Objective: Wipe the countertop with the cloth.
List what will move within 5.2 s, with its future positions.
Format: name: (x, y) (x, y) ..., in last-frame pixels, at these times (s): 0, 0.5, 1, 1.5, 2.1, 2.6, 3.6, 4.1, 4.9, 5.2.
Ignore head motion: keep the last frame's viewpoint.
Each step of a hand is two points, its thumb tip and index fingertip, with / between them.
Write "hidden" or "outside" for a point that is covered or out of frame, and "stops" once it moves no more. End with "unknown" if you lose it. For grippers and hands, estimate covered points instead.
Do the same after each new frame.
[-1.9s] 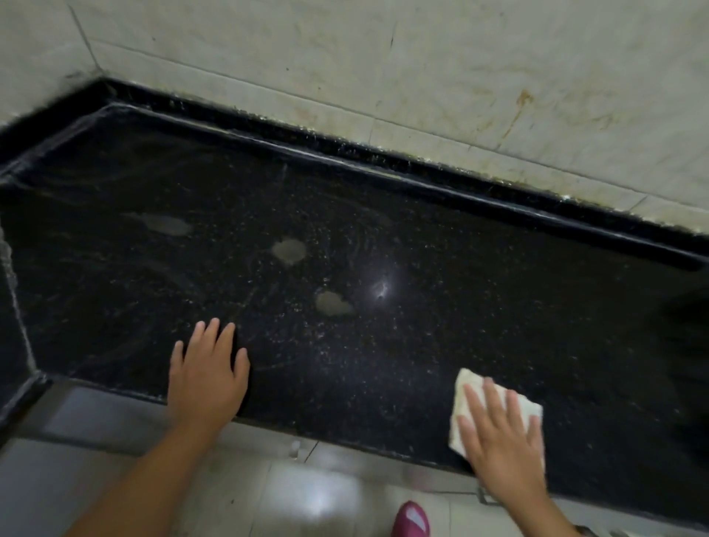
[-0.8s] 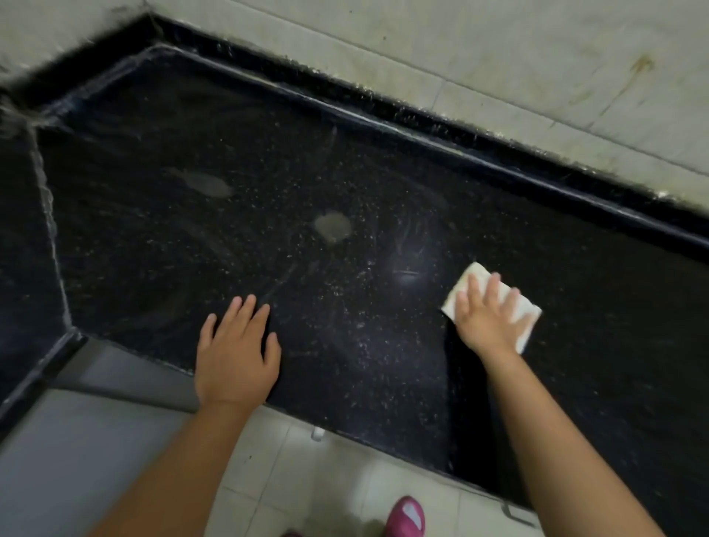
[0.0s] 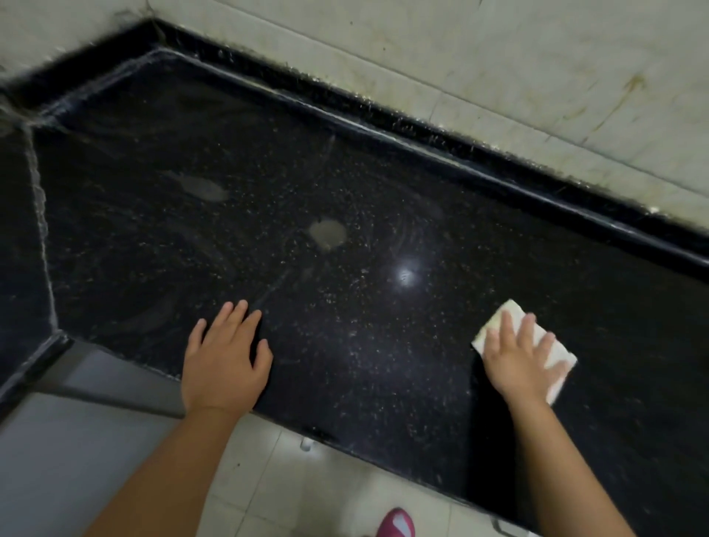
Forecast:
folded white cloth: (524, 352) (441, 422) (368, 315) (495, 383) (416, 416) (356, 327) (230, 357) (162, 299) (164, 250) (286, 342)
left hand: (260, 341)/(250, 320) (269, 331)/(252, 301) (269, 335)/(251, 304) (272, 340)/(250, 307) (274, 335)/(253, 307) (273, 335)/(257, 302) (71, 304)/(74, 273) (66, 311)/(75, 306) (66, 305)/(80, 313) (68, 292)/(70, 259)
right hand: (493, 329)/(507, 307) (404, 414)/(397, 385) (337, 310)/(343, 290) (466, 361)/(471, 334) (384, 411)/(370, 387) (326, 314)/(327, 314) (190, 340)/(203, 347) (106, 289)/(145, 282) (119, 246)/(136, 219) (243, 329)/(265, 328)

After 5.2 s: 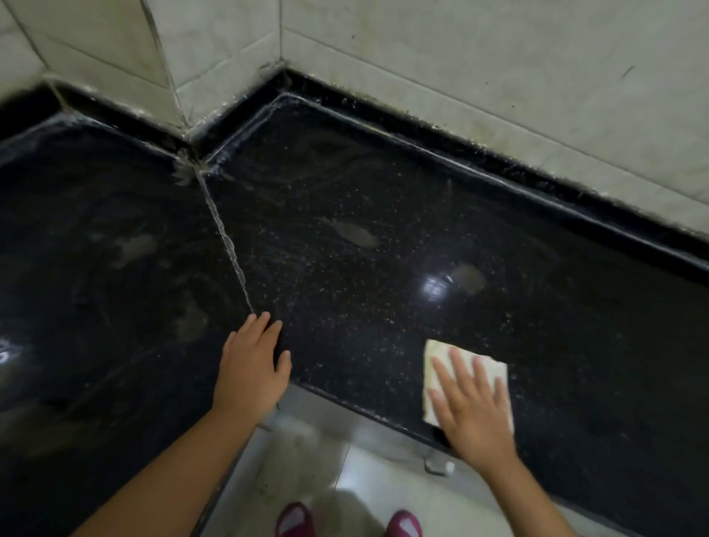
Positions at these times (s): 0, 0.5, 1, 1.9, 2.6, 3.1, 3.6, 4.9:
folded white cloth: (468, 390) (479, 273) (604, 329) (586, 282) (583, 268) (461, 190) (524, 238) (510, 299)
left hand: (287, 341)/(277, 308) (365, 332)/(361, 302) (401, 298)/(385, 272) (390, 331)/(376, 315) (438, 274)/(405, 256) (420, 282)/(397, 270) (420, 280)/(398, 270) (421, 277)/(410, 255)
right hand: (434, 377)/(431, 371) (452, 261)/(456, 243) (575, 317)/(568, 300) (561, 271)/(563, 257) (555, 265)/(547, 249) (439, 184)/(439, 171) (501, 234)/(486, 229) (494, 297)/(473, 293)

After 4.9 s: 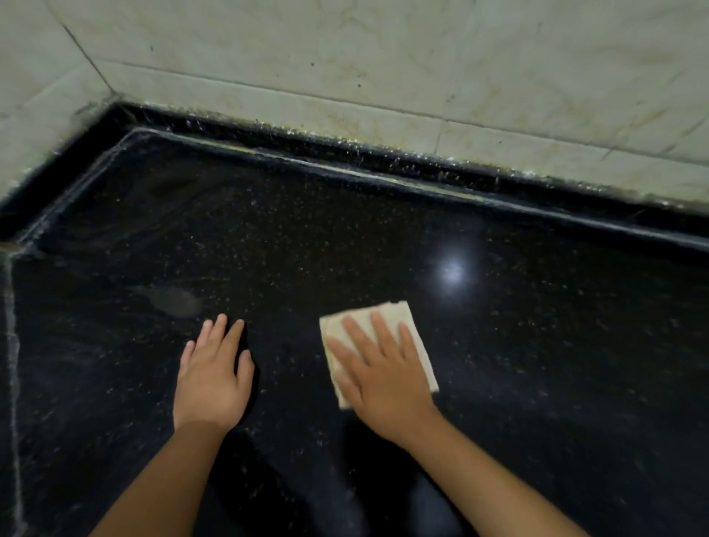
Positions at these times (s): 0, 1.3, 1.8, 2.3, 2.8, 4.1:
folded white cloth: (377, 353) (389, 397) outside (83, 415) (312, 346) (139, 418)
left hand: (243, 346)/(237, 314) (72, 483)/(81, 442) outside/(25, 448) outside/(21, 467) outside/(38, 462) outside/(30, 465)
right hand: (339, 362)/(334, 348) (344, 376)/(368, 341) outside/(171, 497) (21, 428)/(51, 388) (280, 332)/(297, 295) (86, 454)/(109, 441)

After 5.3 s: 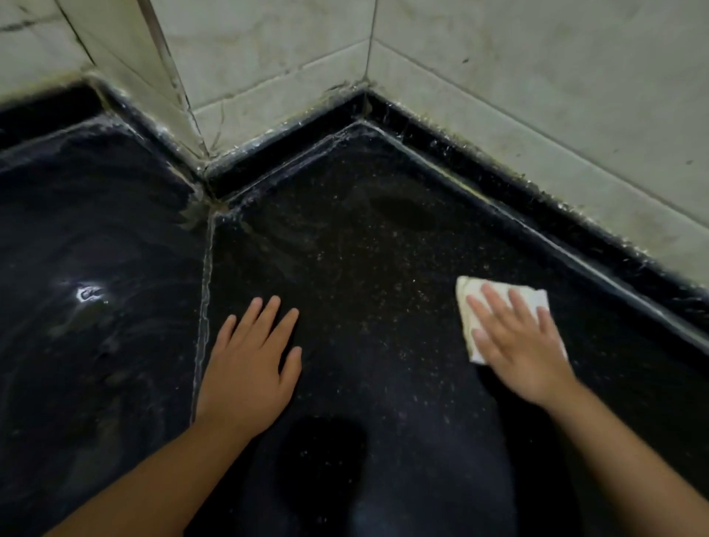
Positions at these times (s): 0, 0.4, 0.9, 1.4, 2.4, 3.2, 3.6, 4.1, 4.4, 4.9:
folded white cloth: (510, 322) (414, 187) (442, 280) (345, 171) (277, 244) (283, 256) (341, 306) outside (184, 449) outside
left hand: (294, 346)/(283, 321) (294, 343)/(274, 312) (289, 336)/(266, 308) (288, 328)/(265, 290) (268, 319)/(243, 277) (242, 334)/(247, 320) outside/(40, 505) outside outside outside
right hand: (472, 321)/(468, 286) (382, 184)/(388, 165) (406, 292)/(406, 254) (313, 175)/(312, 155) (252, 265)/(229, 240) (248, 268)/(232, 243) (297, 308)/(301, 271) outside (122, 462)/(141, 397) outside

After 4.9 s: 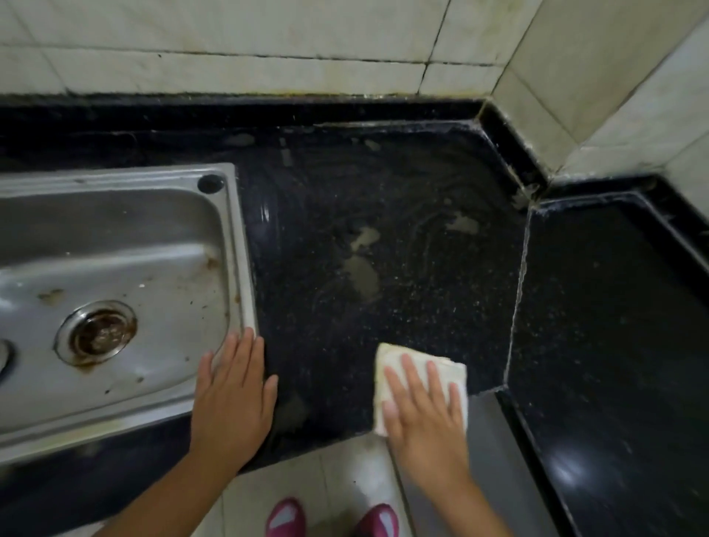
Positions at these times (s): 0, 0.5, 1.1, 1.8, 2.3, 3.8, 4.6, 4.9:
folded white cloth: (421, 392) (364, 324) (481, 270) (550, 239) (541, 280) (524, 230) (538, 242) (518, 216)
left hand: (271, 359)/(248, 359) (267, 359)/(253, 364) (317, 320)/(302, 317) (440, 298)/(419, 296) (442, 297)/(421, 296) (447, 255)/(430, 247) stops
right hand: (393, 387)/(386, 378) (321, 318)/(333, 290) (451, 266)/(457, 245) (525, 233)/(529, 217) (521, 278)/(501, 262) (505, 217)/(513, 200) (511, 232)/(518, 220) (495, 213)/(500, 195)

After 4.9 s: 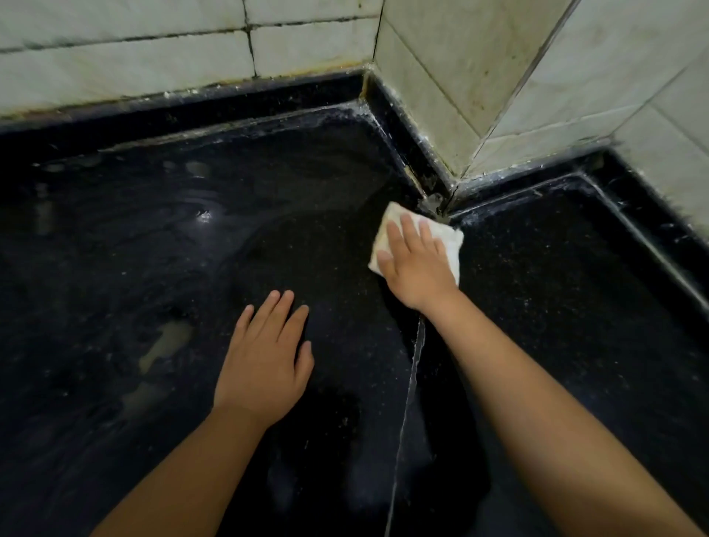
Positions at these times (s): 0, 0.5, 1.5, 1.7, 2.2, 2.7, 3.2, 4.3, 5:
folded white cloth: (417, 247) (444, 264) (429, 301) (383, 231) (372, 189) (363, 207) (309, 160) (273, 279) (220, 343)
left hand: (302, 339)/(291, 316) (302, 341)/(291, 319) (305, 338)/(292, 316) (305, 339)/(293, 317) (282, 307)/(271, 284) (282, 305)/(271, 283) (281, 308)/(271, 287) outside outside
right hand: (383, 249)/(392, 216) (408, 250)/(435, 228) (386, 305)/(388, 268) (347, 238)/(350, 205) (340, 197)/(341, 170) (337, 216)/(324, 187) (279, 170)/(270, 145) (229, 288)/(229, 251) (170, 348)/(188, 301)

